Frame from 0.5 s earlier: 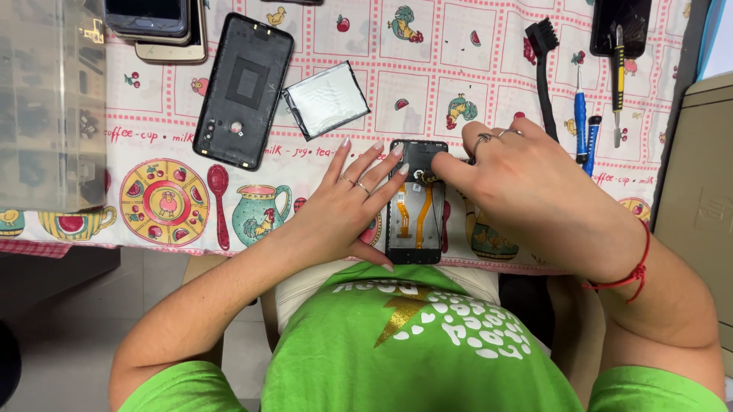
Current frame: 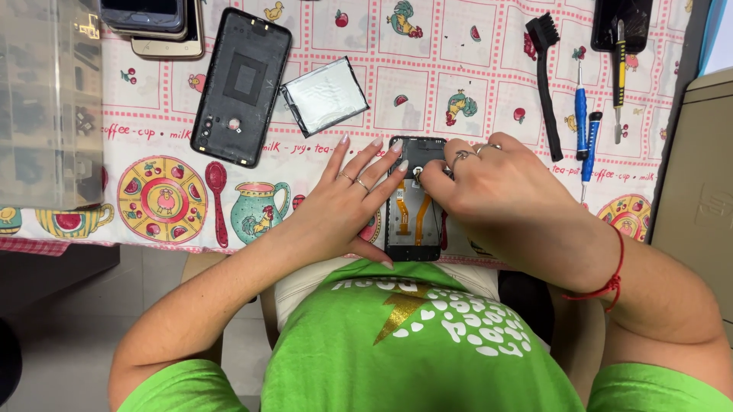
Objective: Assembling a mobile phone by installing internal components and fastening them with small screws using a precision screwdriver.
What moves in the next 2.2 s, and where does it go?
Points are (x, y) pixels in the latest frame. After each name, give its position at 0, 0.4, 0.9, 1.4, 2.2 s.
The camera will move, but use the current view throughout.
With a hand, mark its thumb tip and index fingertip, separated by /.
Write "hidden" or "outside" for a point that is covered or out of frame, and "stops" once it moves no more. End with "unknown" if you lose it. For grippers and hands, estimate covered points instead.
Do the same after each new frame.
yellow and black precision tool: (447, 171) (423, 181) (454, 167) (427, 175) (480, 145)
right hand: (467, 175)/(459, 188) (467, 179)/(459, 182) (473, 172)/(451, 170) (433, 173)/(463, 182) (497, 153)/(507, 146)

